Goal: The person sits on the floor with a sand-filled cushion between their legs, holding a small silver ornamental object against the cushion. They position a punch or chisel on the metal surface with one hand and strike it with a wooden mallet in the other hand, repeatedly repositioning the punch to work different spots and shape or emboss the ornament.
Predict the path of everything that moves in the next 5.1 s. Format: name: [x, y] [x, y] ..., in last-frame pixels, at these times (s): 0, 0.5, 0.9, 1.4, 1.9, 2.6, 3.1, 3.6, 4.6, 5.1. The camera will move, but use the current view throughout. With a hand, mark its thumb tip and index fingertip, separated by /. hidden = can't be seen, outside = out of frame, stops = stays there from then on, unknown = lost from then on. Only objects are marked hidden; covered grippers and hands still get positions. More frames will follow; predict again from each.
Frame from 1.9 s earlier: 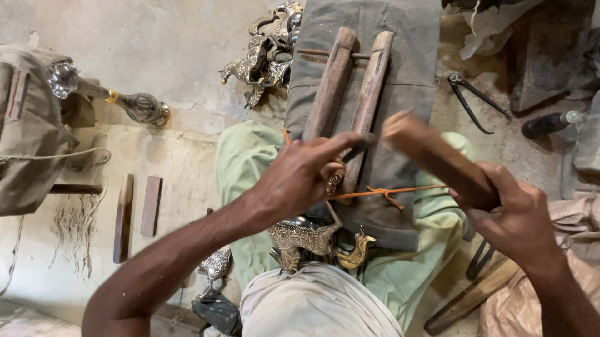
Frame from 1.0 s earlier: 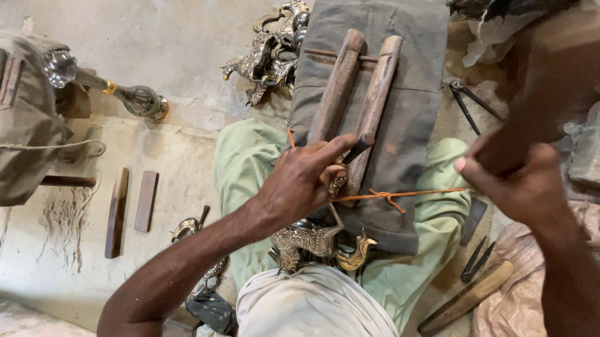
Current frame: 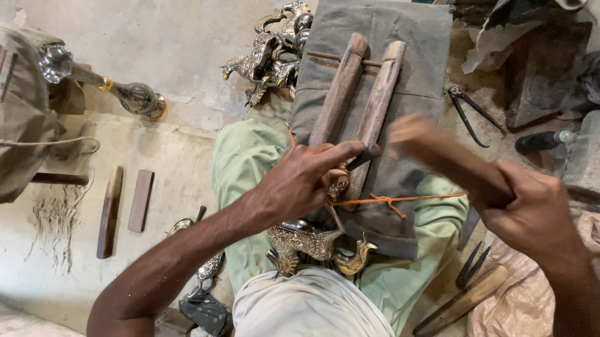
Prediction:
long wooden mallet bar: [450, 163] [442, 175] [443, 179] [493, 179] [469, 182] [521, 187] [465, 208] [485, 187] [501, 205] [524, 221]
small dark metal chisel: [361, 159] [362, 162] [364, 166] [370, 166] [371, 169] [372, 173] [371, 172] [376, 175] stops
left hand: [329, 172]/[364, 141] [331, 176]/[375, 150] [339, 177]/[376, 152] [334, 179]/[378, 155] [336, 182]/[380, 156] [342, 183]/[383, 161] [348, 182]/[381, 161] [350, 186]/[383, 167] [342, 183]/[378, 167] [342, 180]/[382, 170]
right hand: [470, 195]/[485, 180] [480, 213]/[489, 184] [465, 213]/[478, 191] [460, 206]/[486, 192] [463, 199]/[482, 191] [466, 221]/[498, 208] [470, 236]/[499, 209] [471, 223]/[511, 189] [501, 234]/[524, 223] [498, 246]/[540, 219]

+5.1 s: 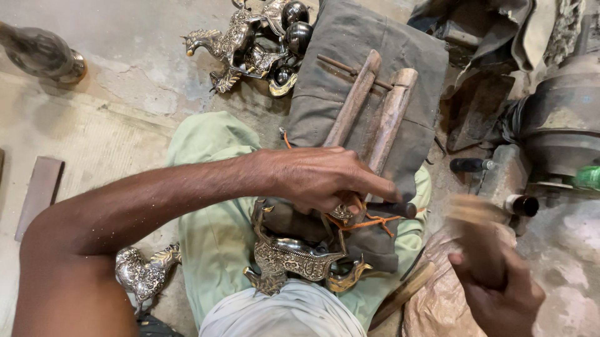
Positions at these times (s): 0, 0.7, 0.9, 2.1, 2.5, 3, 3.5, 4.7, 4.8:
long wooden mallet bar: [478, 242] [506, 197] [502, 198] [471, 204] [479, 184] [545, 98] [524, 97] [418, 224] [418, 231]
small dark metal chisel: [388, 209] [377, 189] [377, 188] [375, 193] [358, 170] [357, 167] [355, 166] [284, 184] [283, 184]
left hand: [351, 206]/[399, 203] [353, 199]/[387, 178] [354, 198]/[388, 178] [342, 192]/[386, 183] [347, 197]/[369, 159] [345, 192]/[364, 155] [341, 190]/[361, 156] [315, 212]/[325, 196] [314, 215]/[326, 197]
right hand: [455, 260]/[492, 241] [483, 226]/[516, 206] [501, 193]/[518, 178] [517, 221]/[526, 200] [511, 206]/[527, 177] [507, 171]/[515, 150] [527, 184]/[523, 142] [468, 238]/[473, 206] [469, 245]/[474, 215]

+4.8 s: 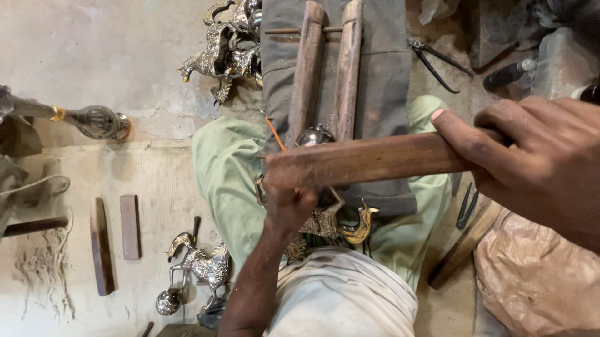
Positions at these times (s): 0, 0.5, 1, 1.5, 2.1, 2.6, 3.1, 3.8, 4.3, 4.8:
long wooden mallet bar: [398, 157] [407, 153] [406, 138] [388, 126] [361, 129] [412, 127] [418, 125] [417, 133] [418, 119] [401, 95]
small dark metal chisel: [268, 157] [268, 158] [265, 158] hidden hidden hidden [269, 156] [272, 154] [275, 152] [292, 162]
left hand: [310, 177]/[309, 156] [310, 165]/[302, 151] [299, 163]/[288, 145] [308, 161]/[295, 145] [308, 162]/[294, 146] [306, 163]/[294, 147] [311, 159]/[297, 139] [312, 162]/[305, 146] [298, 160]/[264, 139] [307, 158]/[292, 144]
right hand: [464, 156]/[445, 119] [476, 154]/[454, 115] [469, 145]/[457, 95] [411, 118]/[413, 100] [416, 128]/[414, 103] [458, 132]/[454, 102] [467, 130]/[472, 103] [466, 150]/[468, 104] [477, 139]/[476, 95] [429, 78]/[430, 42]

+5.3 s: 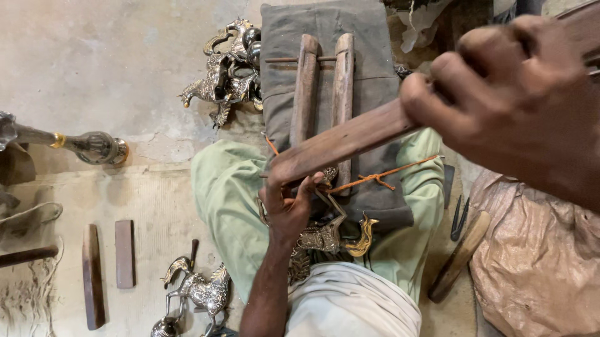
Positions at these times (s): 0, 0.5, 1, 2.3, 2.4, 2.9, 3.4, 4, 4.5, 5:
long wooden mallet bar: [403, 116] [389, 100] [391, 109] [400, 114] [396, 112] [372, 99] [365, 92] [337, 75] [371, 89] [378, 96]
small dark metal chisel: [274, 175] [295, 172] hidden [281, 176] [287, 171] [299, 174] [295, 167] [298, 164] stops
left hand: [311, 177]/[292, 161] [314, 173]/[287, 153] [313, 172]/[294, 155] [314, 176]/[294, 162] [309, 175]/[282, 156] [312, 177]/[299, 158] [313, 169]/[293, 148] [314, 170]/[287, 144] [315, 172]/[292, 148] [317, 170]/[305, 153]
right hand: [434, 100]/[439, 76] [421, 83]/[415, 59] [422, 96]/[422, 60] [431, 104]/[425, 82] [437, 107]/[422, 77] [420, 83]/[401, 54] [421, 81]/[394, 48] [407, 80]/[402, 40] [421, 79]/[408, 48] [422, 83]/[407, 55]

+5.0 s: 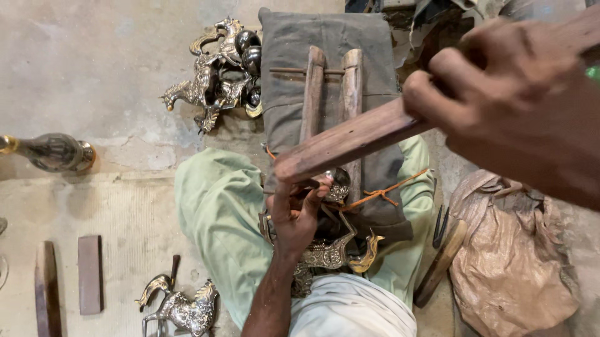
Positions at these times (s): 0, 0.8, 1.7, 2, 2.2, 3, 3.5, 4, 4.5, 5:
long wooden mallet bar: [398, 119] [414, 133] [379, 119] [368, 116] [372, 129] [344, 88] [370, 107] [350, 100] [357, 110] [336, 94]
small dark metal chisel: [307, 183] [257, 179] [299, 187] [304, 185] [302, 183] [297, 175] [298, 175] [299, 175] [294, 172] [291, 175]
left hand: [324, 187]/[312, 169] [287, 189]/[257, 169] [317, 192]/[302, 172] [322, 193]/[304, 178] [319, 189]/[307, 178] [316, 183]/[298, 168] [320, 183]/[303, 172] [319, 184]/[300, 165] [313, 183]/[294, 160] [315, 186]/[297, 167]
right hand: [443, 110]/[433, 82] [461, 129]/[441, 101] [447, 105]/[437, 93] [438, 107]/[429, 86] [444, 108]/[431, 98] [423, 86]/[426, 79] [437, 86]/[436, 86] [442, 90]/[429, 88] [431, 102]/[406, 69] [404, 89]/[400, 72]

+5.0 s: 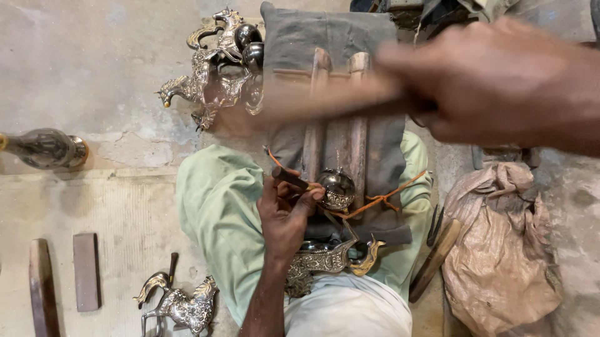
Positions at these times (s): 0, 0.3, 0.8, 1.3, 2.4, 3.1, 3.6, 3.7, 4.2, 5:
long wooden mallet bar: [342, 101] [346, 95] [366, 92] [344, 81] [343, 104] [381, 174] [377, 245] [365, 249] [355, 250] [422, 146]
small dark metal chisel: [293, 179] [295, 170] [294, 167] [296, 167] [298, 170] [207, 202] [238, 241] [233, 253] [372, 284] [325, 173]
engraved silver horse figurine with ball: [320, 257] [320, 257] [320, 257] [320, 257] [320, 257] [320, 257] [313, 268] [310, 283] [337, 282] [335, 288]
left hand: [318, 190]/[299, 172] [317, 185]/[298, 159] [316, 182]/[300, 162] [316, 181]/[300, 160] [314, 184]/[303, 163] [236, 212]/[220, 198] [268, 247]/[264, 233] [266, 259]/[265, 243] [332, 312]/[340, 297] [343, 193]/[335, 182]
right hand: [413, 100]/[409, 82] [420, 81]/[402, 58] [430, 80]/[427, 77] [426, 86]/[424, 85] [421, 99]/[415, 87] [410, 212]/[399, 202] [359, 272]/[356, 253] [352, 280]/[346, 263] [356, 292]/[339, 285] [425, 202]/[433, 172]

